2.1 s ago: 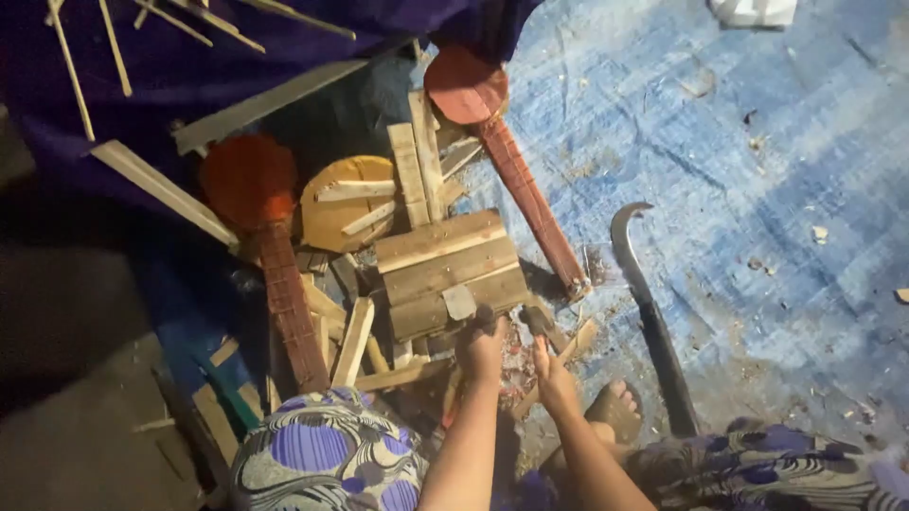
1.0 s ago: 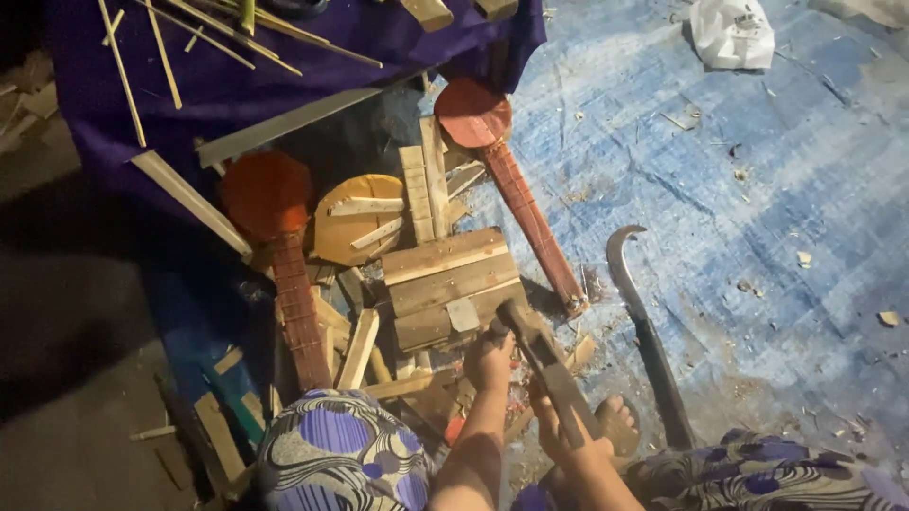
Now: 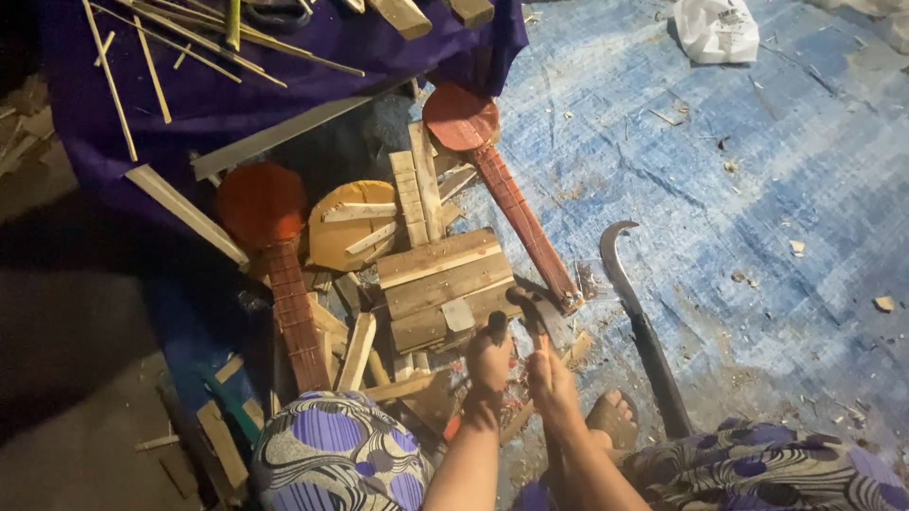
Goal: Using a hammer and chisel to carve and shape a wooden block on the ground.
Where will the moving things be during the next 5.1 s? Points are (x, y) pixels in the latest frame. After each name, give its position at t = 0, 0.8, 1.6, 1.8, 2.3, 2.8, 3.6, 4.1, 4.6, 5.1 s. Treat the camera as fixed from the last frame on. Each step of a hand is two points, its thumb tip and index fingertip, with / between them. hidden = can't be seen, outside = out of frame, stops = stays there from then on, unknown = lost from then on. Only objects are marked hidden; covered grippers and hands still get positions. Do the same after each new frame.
claw hammer: (541, 334) (533, 364) (535, 374) (537, 373) (539, 373) (535, 372) stops
wooden-handled chisel: (496, 328) (480, 332) (446, 343) (437, 347) (461, 324) (465, 327) (458, 331) stops
left hand: (507, 330)/(503, 339) (496, 331)/(482, 338) (460, 330)/(447, 340) (449, 336)/(443, 347) (480, 319)/(455, 311) (481, 332)/(470, 331) (475, 333)/(463, 329) (472, 334)/(457, 329) stops
right hand: (540, 354)/(526, 369) (529, 377)/(527, 400) (532, 386)/(535, 405) (533, 388)/(533, 406) (533, 385)/(536, 404) stops

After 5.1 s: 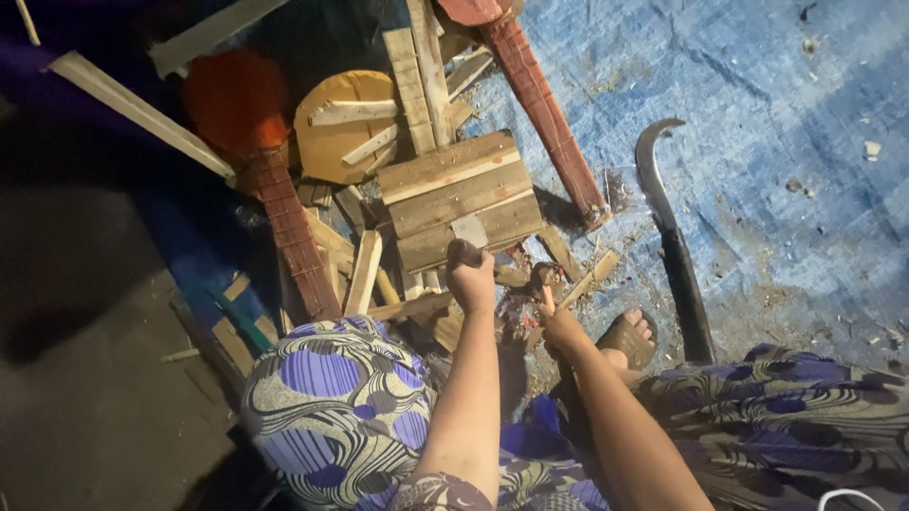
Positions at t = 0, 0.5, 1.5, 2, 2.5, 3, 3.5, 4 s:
claw hammer: (547, 294) (545, 292) (533, 281) (536, 277) (540, 277) (565, 278) (553, 295) (552, 296)
wooden-handled chisel: (466, 255) (481, 254) (499, 261) (501, 258) (502, 259) (482, 256) (476, 261) (490, 268)
left hand: (483, 256)/(466, 251) (500, 251)/(486, 251) (512, 259)/(503, 259) (517, 260)/(505, 251) (519, 258)/(504, 254) (505, 255)/(486, 258) (494, 259)/(478, 262) (505, 262)/(488, 266)
right hand: (542, 307)/(543, 326) (540, 306)/(539, 316) (532, 300)/(534, 308) (535, 298)/(537, 308) (543, 309)/(543, 306) (555, 290)/(550, 307) (550, 305)/(545, 327) (548, 303)/(541, 323)

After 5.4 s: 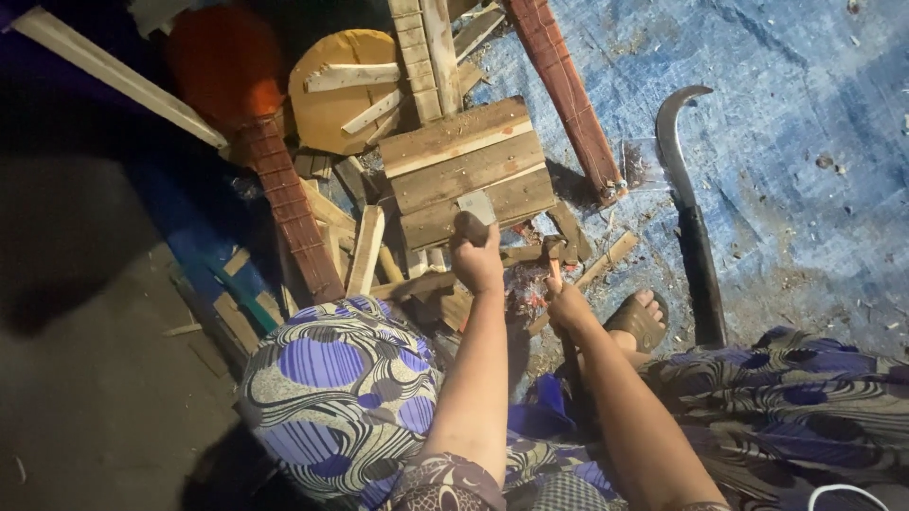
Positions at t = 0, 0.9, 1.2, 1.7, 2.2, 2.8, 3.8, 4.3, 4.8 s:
claw hammer: (555, 270) (571, 288) (565, 274) (559, 272) (558, 271) (558, 269) (542, 243) stops
wooden-handled chisel: (472, 230) (576, 258) (551, 239) (478, 219) (483, 220) (484, 222) (511, 226) stops
left hand: (494, 227)/(471, 233) (575, 262)/(571, 255) (560, 248)/(546, 234) (493, 229)/(480, 225) (498, 231)/(488, 228) (499, 236)/(489, 229) (520, 237)/(508, 216) (521, 237)/(513, 216) (524, 238)/(515, 222)
right hand: (550, 280)/(546, 301) (549, 283)/(550, 297) (552, 284)/(551, 298) (553, 282)/(550, 302) (554, 281)/(548, 301) (555, 277)/(549, 297) (542, 271)/(533, 282) (538, 267)/(531, 278) (552, 276)/(549, 283)

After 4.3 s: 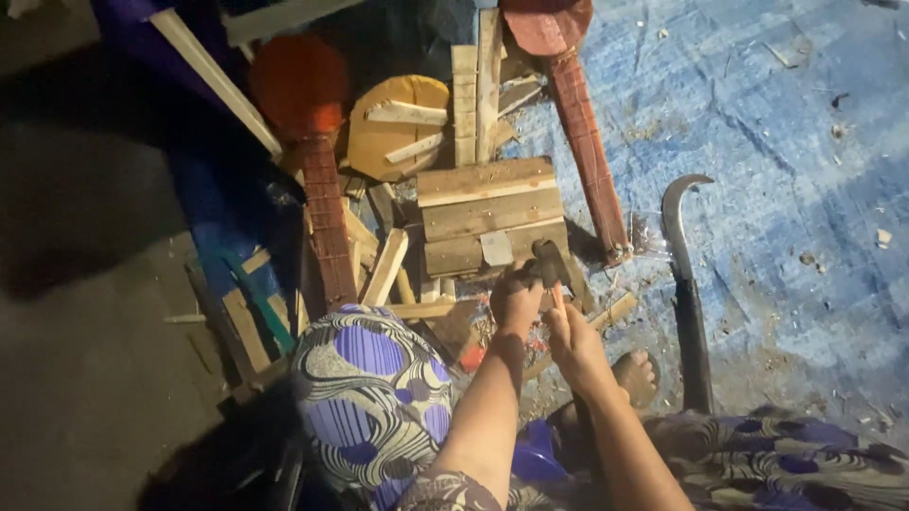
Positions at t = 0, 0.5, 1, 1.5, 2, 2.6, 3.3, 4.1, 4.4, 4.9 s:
claw hammer: (557, 291) (560, 290) (572, 317) (567, 325) stops
wooden-handled chisel: (527, 277) (527, 274) (523, 273) (465, 289) (479, 278) (503, 267) (522, 267) stops
left hand: (534, 281)/(529, 261) (536, 283)/(529, 267) (536, 273)/(528, 270) (470, 271)/(460, 280) (498, 274)/(494, 269) (521, 274)/(518, 262) (538, 275)/(522, 261) (532, 283)/(527, 268) (543, 281)/(530, 270) (534, 276)/(527, 251)
right hand: (555, 308)/(545, 319) (568, 318)/(562, 326) (569, 321)/(556, 343) (566, 332)/(555, 356) stops

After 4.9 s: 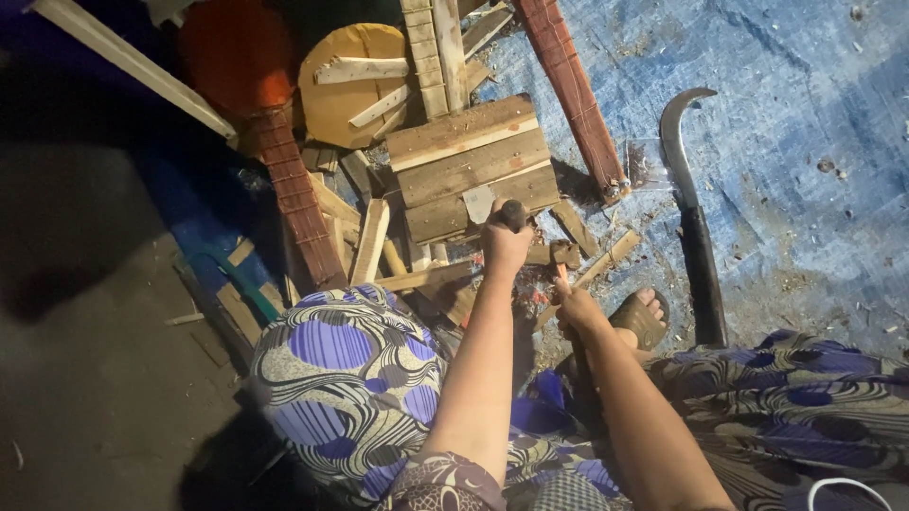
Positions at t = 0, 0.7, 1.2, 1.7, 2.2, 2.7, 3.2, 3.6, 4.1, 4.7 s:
claw hammer: (562, 271) (562, 272) (561, 269) (560, 268) (560, 268) (591, 220) (566, 244) (561, 249) (563, 250) (569, 252)
wooden-handled chisel: (511, 219) (517, 220) (511, 217) (501, 217) (515, 223) (521, 226) (528, 232) (528, 229) (530, 231) (534, 241)
left hand: (525, 230)/(515, 204) (526, 232)/(529, 214) (522, 231)/(527, 214) (514, 229)/(511, 210) (529, 235)/(523, 210) (534, 232)/(526, 215) (539, 236)/(534, 222) (541, 236)/(536, 235) (539, 241)/(537, 225) (544, 243)/(542, 226)
right hand: (561, 281)/(553, 304) (558, 280)/(550, 303) (560, 279)/(553, 301) (557, 278)/(551, 302) (556, 278)/(549, 300) (589, 242)/(567, 253) (566, 274)/(548, 282) (559, 275)/(550, 274) (565, 280)/(556, 280) (569, 284)/(557, 285)

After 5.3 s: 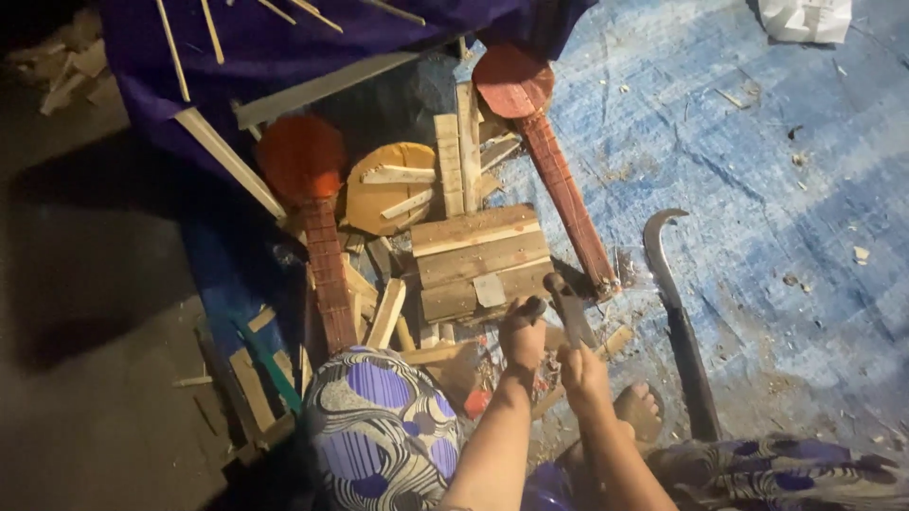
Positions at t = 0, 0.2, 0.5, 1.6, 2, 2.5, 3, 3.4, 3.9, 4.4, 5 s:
claw hammer: (572, 324) (621, 350) (563, 330) (570, 329) (619, 303) (577, 327) (579, 315) (570, 322) (608, 325) (619, 329) (581, 317)
right hand: (572, 345)/(557, 355) (601, 362)/(577, 378) (562, 357)/(563, 344) (573, 356)/(561, 364) (607, 341)/(597, 308) (578, 365)/(569, 348) (576, 354)/(572, 339) (571, 349)/(573, 335) (596, 367)/(592, 333) (597, 366)/(593, 335) (575, 339)/(569, 346)

